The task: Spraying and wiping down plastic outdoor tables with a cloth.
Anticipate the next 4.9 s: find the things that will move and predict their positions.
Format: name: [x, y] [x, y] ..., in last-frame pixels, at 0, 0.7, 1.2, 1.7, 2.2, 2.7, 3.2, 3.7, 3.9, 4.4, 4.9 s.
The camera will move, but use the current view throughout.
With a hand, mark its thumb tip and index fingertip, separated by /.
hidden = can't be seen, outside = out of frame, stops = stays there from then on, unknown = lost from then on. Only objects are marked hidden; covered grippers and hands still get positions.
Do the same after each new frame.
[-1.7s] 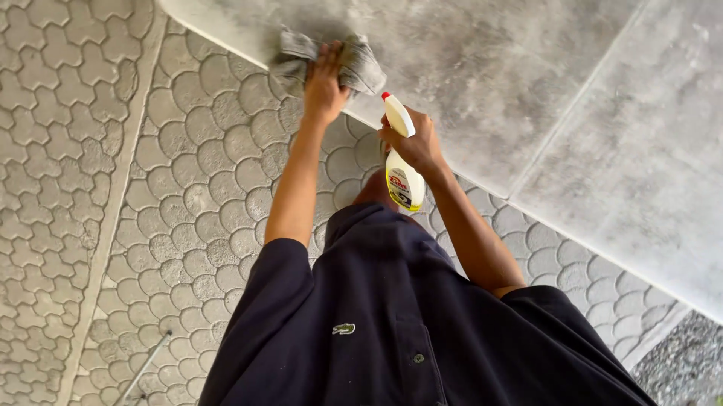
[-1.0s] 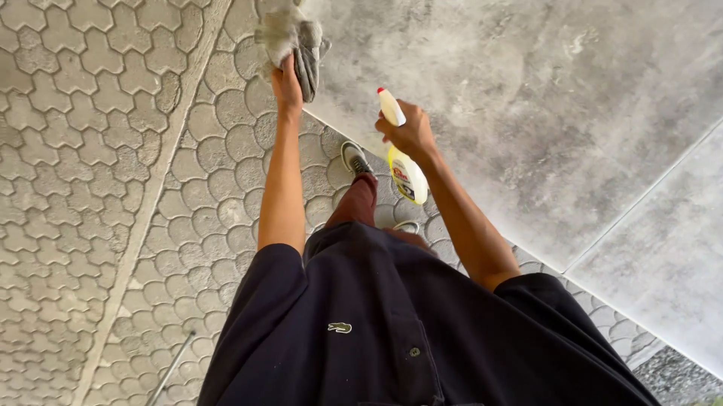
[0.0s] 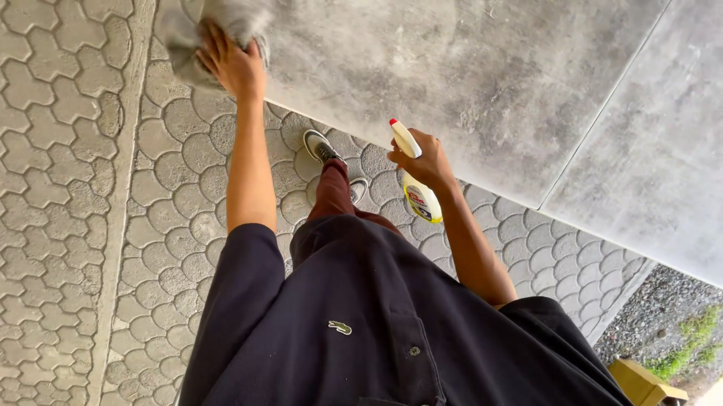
gray cleaning cloth: [212, 39] [265, 51] outside outside [352, 93] [315, 50] outside outside outside outside outside
spray bottle with red nozzle: [417, 178] [353, 95] [373, 23] outside [429, 138] [435, 126] [364, 3] [223, 42] [152, 23] outside outside
left hand: [261, 39]/[224, 27] [302, 68]/[276, 30] outside outside [350, 95]/[337, 87] [338, 83]/[331, 44] outside [251, 33]/[283, 7] [242, 36]/[271, 17] outside outside
right hand: [391, 157]/[395, 148] [323, 64]/[326, 49] outside outside [405, 104]/[405, 96] [411, 93]/[412, 83] outside outside outside outside outside

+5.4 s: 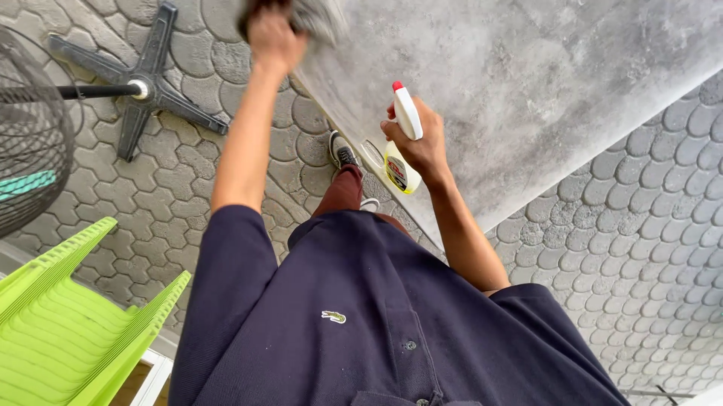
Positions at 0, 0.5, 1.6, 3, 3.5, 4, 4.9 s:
gray cleaning cloth: [296, 18] [403, 158] outside [384, 101] [446, 13] outside [428, 128]
spray bottle with red nozzle: [402, 147] [452, 243] [487, 165] [484, 125] [484, 217] [507, 158] [470, 238]
left hand: [312, 28]/[294, 9] [432, 192]/[431, 166] [357, 9]/outside [384, 131]/[393, 103] [458, 30]/[474, 11] [445, 14]/outside [416, 152]/[433, 143]
right hand: [385, 127]/[390, 114] [444, 225]/[448, 216] [483, 137]/[486, 128] [479, 89]/[480, 86] [481, 183]/[483, 179] [502, 127]/[507, 123] [470, 209]/[476, 205]

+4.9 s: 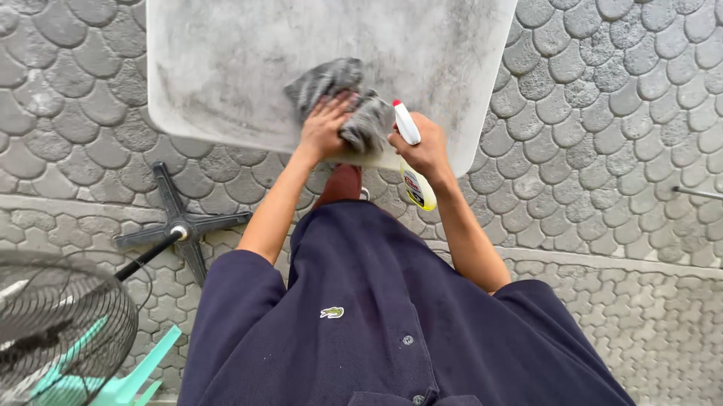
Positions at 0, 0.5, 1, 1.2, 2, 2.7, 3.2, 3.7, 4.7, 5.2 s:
gray cleaning cloth: [339, 104] [261, 187] [105, 262] outside outside outside outside outside outside outside
spray bottle with red nozzle: [415, 164] [392, 266] [231, 261] [89, 250] outside outside outside outside outside outside
left hand: [348, 129]/[353, 111] [261, 187]/[220, 174] [111, 261]/[49, 260] outside outside outside outside outside outside outside
right hand: [392, 140]/[395, 132] [366, 243]/[366, 233] [186, 251]/[182, 239] [40, 251]/[31, 237] outside outside outside outside outside outside

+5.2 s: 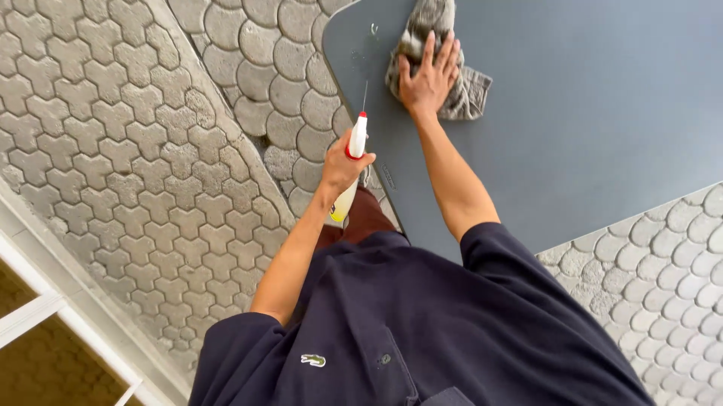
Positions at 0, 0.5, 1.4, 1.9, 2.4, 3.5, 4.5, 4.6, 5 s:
gray cleaning cloth: [436, 65] [441, 81] [451, 109] [368, 110] [405, 69] [422, 125] [480, 136] [471, 156] [440, 225]
spray bottle with red nozzle: [350, 171] [319, 181] [304, 137] [302, 113] [316, 152] [303, 160] [319, 164] [320, 165] [340, 176]
left hand: [372, 158]/[364, 141] [348, 173]/[345, 144] [330, 132]/[336, 113] [329, 102]/[334, 88] [341, 145]/[348, 128] [324, 160]/[330, 155] [337, 157]/[344, 142] [341, 159]/[347, 144] [364, 183]/[370, 169]

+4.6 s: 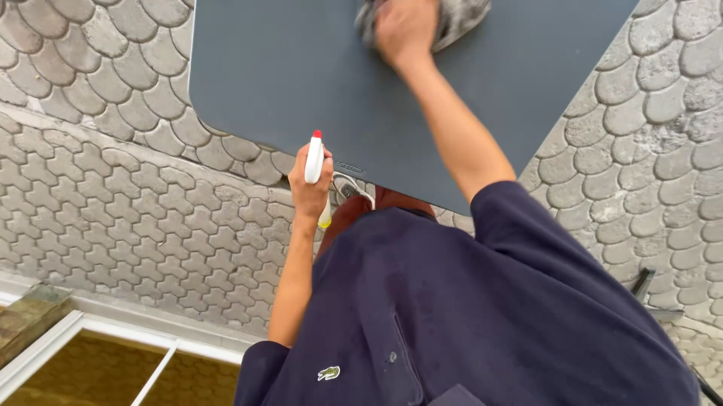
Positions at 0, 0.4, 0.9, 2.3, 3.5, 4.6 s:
gray cleaning cloth: [449, 41] [477, 127] [488, 95] [325, 88] [394, 112] [390, 94]
spray bottle with red nozzle: [319, 183] [347, 171] [336, 192] [323, 166] [341, 176] [348, 211]
left hand: [329, 163]/[323, 148] [370, 160]/[366, 143] [354, 178]/[351, 166] [330, 138]/[324, 131] [356, 149]/[351, 136] [365, 189]/[363, 180]

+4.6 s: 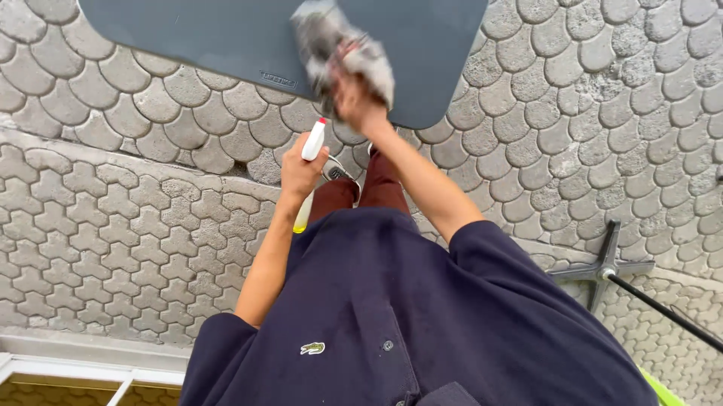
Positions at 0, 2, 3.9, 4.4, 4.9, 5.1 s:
gray cleaning cloth: [341, 59] hidden [383, 25] [370, 105] outside [383, 58]
spray bottle with red nozzle: [308, 175] [334, 168] [344, 174] [353, 186] [367, 169] [363, 174]
left hand: [323, 149]/[320, 140] [345, 140]/[342, 135] [351, 141]/[345, 136] [352, 158]/[343, 151] [369, 139]/[363, 134] [366, 148]/[360, 144]

